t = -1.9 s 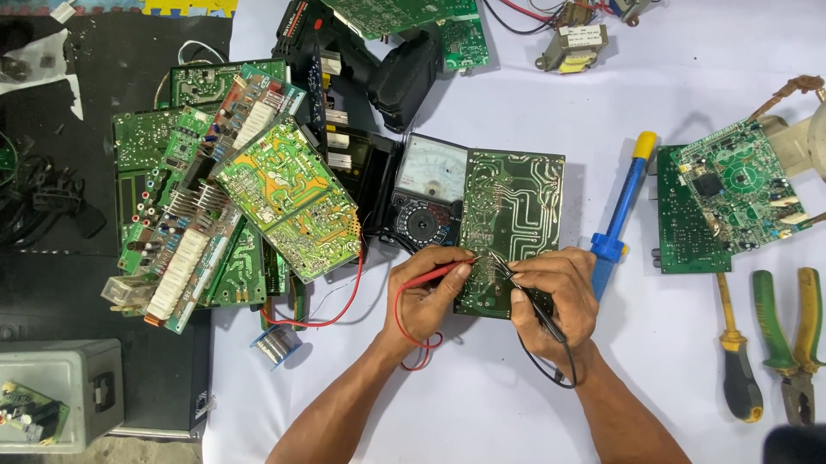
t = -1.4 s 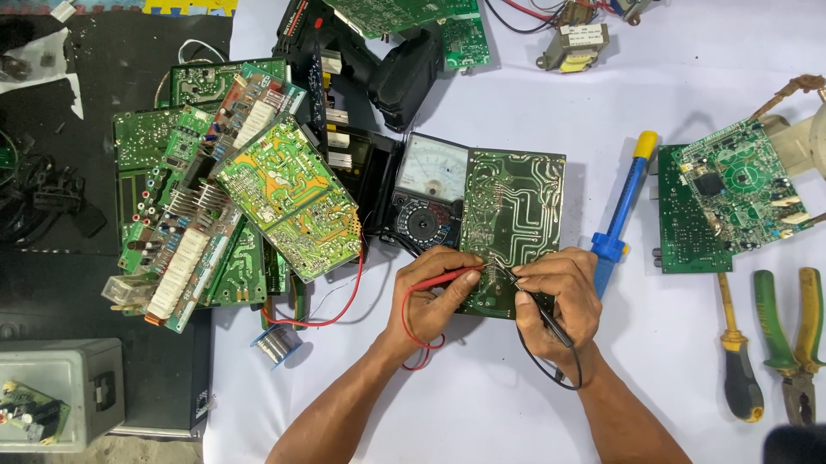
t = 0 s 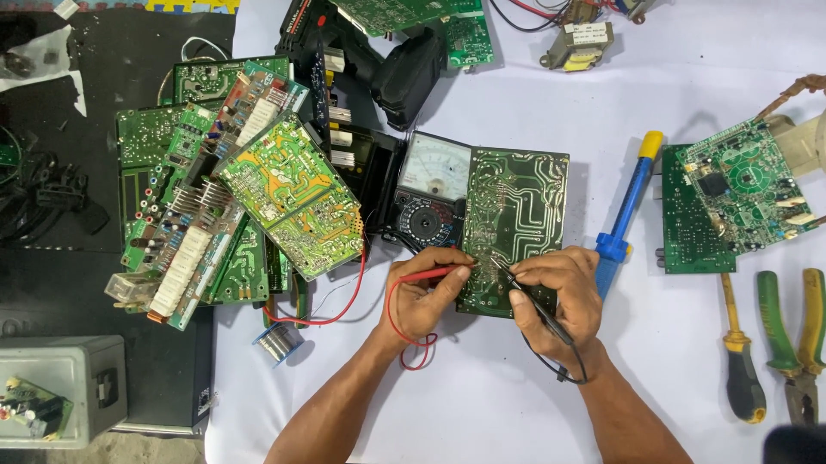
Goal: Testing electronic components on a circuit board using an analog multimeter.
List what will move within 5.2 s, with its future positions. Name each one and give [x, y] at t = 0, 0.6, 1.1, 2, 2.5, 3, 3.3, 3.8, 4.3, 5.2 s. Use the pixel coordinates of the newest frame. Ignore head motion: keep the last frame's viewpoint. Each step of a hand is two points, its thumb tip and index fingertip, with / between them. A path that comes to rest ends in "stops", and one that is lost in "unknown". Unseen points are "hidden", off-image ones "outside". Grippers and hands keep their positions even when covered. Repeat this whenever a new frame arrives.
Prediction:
black multimeter probe: [538, 307] [538, 307] [532, 307] [536, 295] [527, 296] [529, 296] [525, 297] [532, 296] [523, 297] [522, 296]
left hand: [465, 269]/[468, 260] [471, 272]/[474, 263] [460, 256]/[466, 250] [473, 262]/[471, 248] [472, 263]/[472, 249] [471, 261]/[472, 247] [473, 261]/[473, 248] [466, 260]/[467, 247] [459, 259]/[460, 245] [454, 259]/[461, 254]
right hand: [514, 288]/[519, 283] [506, 281]/[512, 273] [501, 283]/[506, 272] [508, 274]/[507, 265] [504, 275]/[503, 263] [505, 275]/[506, 262] [499, 275]/[497, 260] [510, 275]/[508, 260] [495, 279]/[492, 259] [498, 281]/[489, 262]

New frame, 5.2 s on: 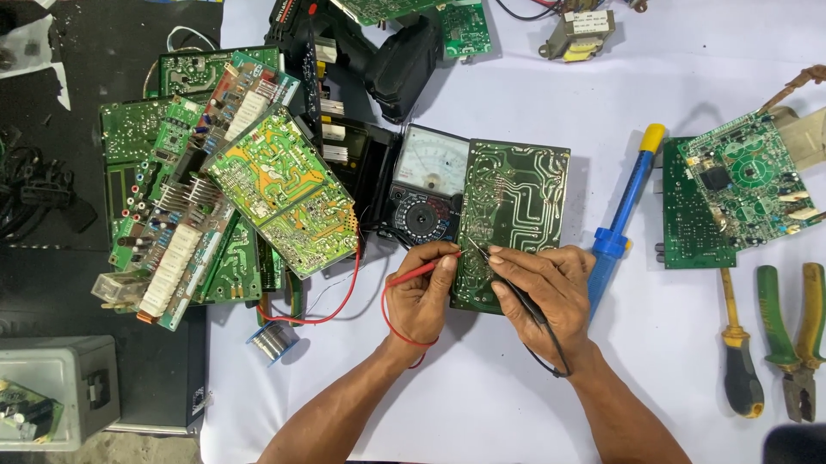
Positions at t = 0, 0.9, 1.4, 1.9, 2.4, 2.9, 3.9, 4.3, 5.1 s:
red multimeter probe: [425, 268] [423, 271] [421, 270] [420, 270] [427, 269] [424, 265] [423, 264] [423, 265] [425, 286]
black multimeter probe: [521, 296] [532, 307] [539, 314] [544, 316] [543, 316] [548, 319] [553, 319] [551, 320] [542, 330]
left hand: [452, 258]/[459, 253] [450, 259]/[459, 255] [452, 261]/[460, 259] [451, 260]/[460, 261] [465, 265]/[470, 264] [465, 263]/[469, 265] [462, 268]/[468, 268] [458, 270]/[464, 271] [458, 286]/[462, 276]
right hand: [497, 281]/[488, 261] [505, 287]/[498, 277] [508, 292]/[500, 284] [513, 296]/[505, 285] [505, 287]/[501, 283] [510, 292]/[506, 288] [515, 300]/[507, 296] [511, 295]/[505, 294] [508, 318]/[494, 287]

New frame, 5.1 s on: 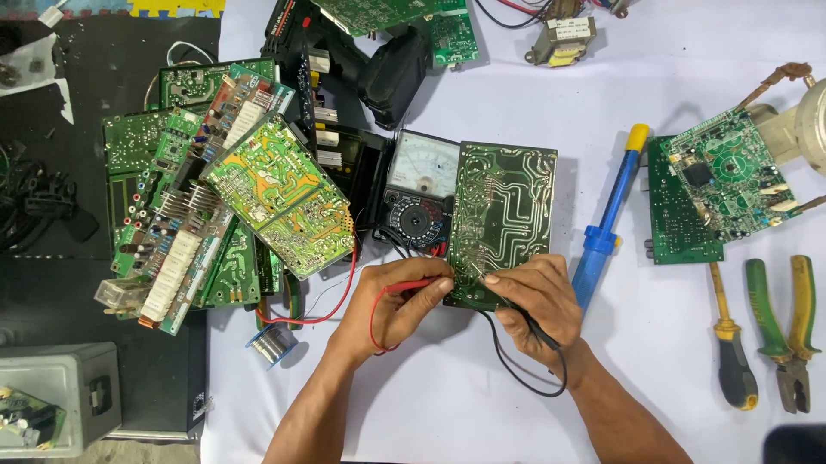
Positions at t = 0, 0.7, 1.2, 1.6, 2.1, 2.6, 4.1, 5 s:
red multimeter probe: [418, 284] [443, 438] [441, 452] [442, 450] [443, 452] [438, 448] [449, 448] [424, 449]
black multimeter probe: [532, 322] [504, 369] [472, 360] [472, 366] [475, 372] [474, 373] [466, 367] [491, 388]
left hand: [450, 282]/[454, 273] outside outside outside outside outside outside outside
right hand: [498, 312]/[485, 283] [480, 364]/[446, 331] [434, 364]/[422, 358] [437, 366]/[421, 359] [436, 377]/[422, 364] [439, 375]/[420, 362] [435, 371]/[414, 360] [451, 388]/[436, 375]

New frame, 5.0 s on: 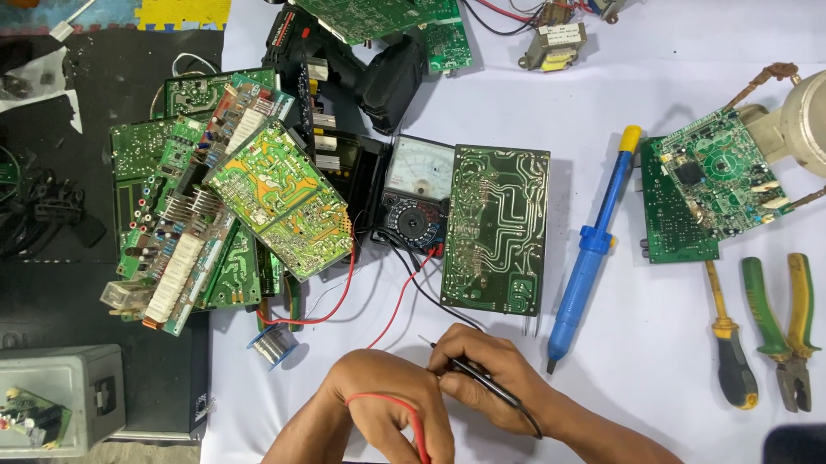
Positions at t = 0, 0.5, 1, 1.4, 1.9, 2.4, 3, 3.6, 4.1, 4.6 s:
red multimeter probe: [421, 442] [403, 274] [415, 268] [412, 262] [426, 252] stops
black multimeter probe: [487, 382] [525, 308] [518, 302] [520, 290] [506, 283] stops
left hand: outside [437, 257]/[435, 248] [448, 257]/[446, 251] [441, 239]/[439, 224] [455, 241]/[452, 230] stops
right hand: [446, 381]/[432, 370] [497, 274]/[509, 266] [488, 277]/[500, 267] [489, 274]/[491, 260] [483, 270]/[487, 252] stops

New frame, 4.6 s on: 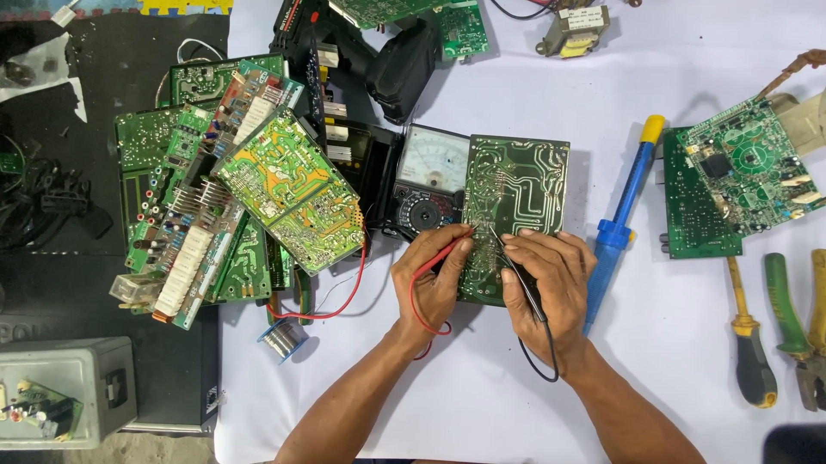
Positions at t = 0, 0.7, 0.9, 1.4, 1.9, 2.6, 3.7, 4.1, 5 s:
red multimeter probe: [441, 255] [440, 255] [441, 254] [443, 253] [442, 254] [435, 255] [430, 252] [434, 249] [429, 244]
right hand: [503, 268]/[504, 251] [506, 267]/[508, 247] [496, 265]/[498, 246] [493, 265]/[495, 244] [497, 267]/[497, 247] [496, 268]/[501, 245] [501, 262]/[502, 236] [503, 258]/[504, 234] [497, 267]/[495, 242]

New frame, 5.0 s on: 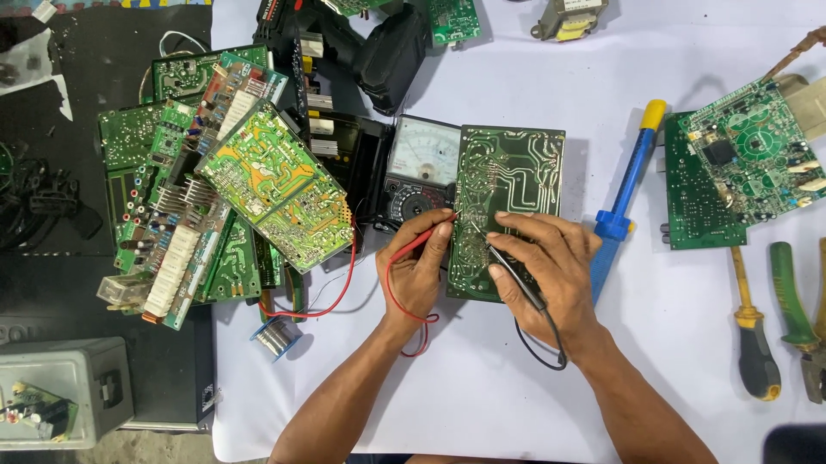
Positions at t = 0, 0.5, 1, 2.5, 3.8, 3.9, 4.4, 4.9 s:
black multimeter probe: [520, 278] [524, 296] [518, 294] [525, 307] [524, 310] [526, 310] [527, 302] [521, 301]
left hand: [448, 225]/[449, 216] [445, 235]/[447, 232] [450, 242]/[451, 236] [441, 245]/[446, 240] [437, 237]/[443, 233] stops
right hand: [490, 263]/[488, 237] [490, 275]/[491, 261] [485, 273]/[486, 257] [500, 291]/[493, 275] [499, 294]/[497, 270] [502, 293]/[498, 271] [500, 284]/[496, 262] [492, 284]/[494, 262]

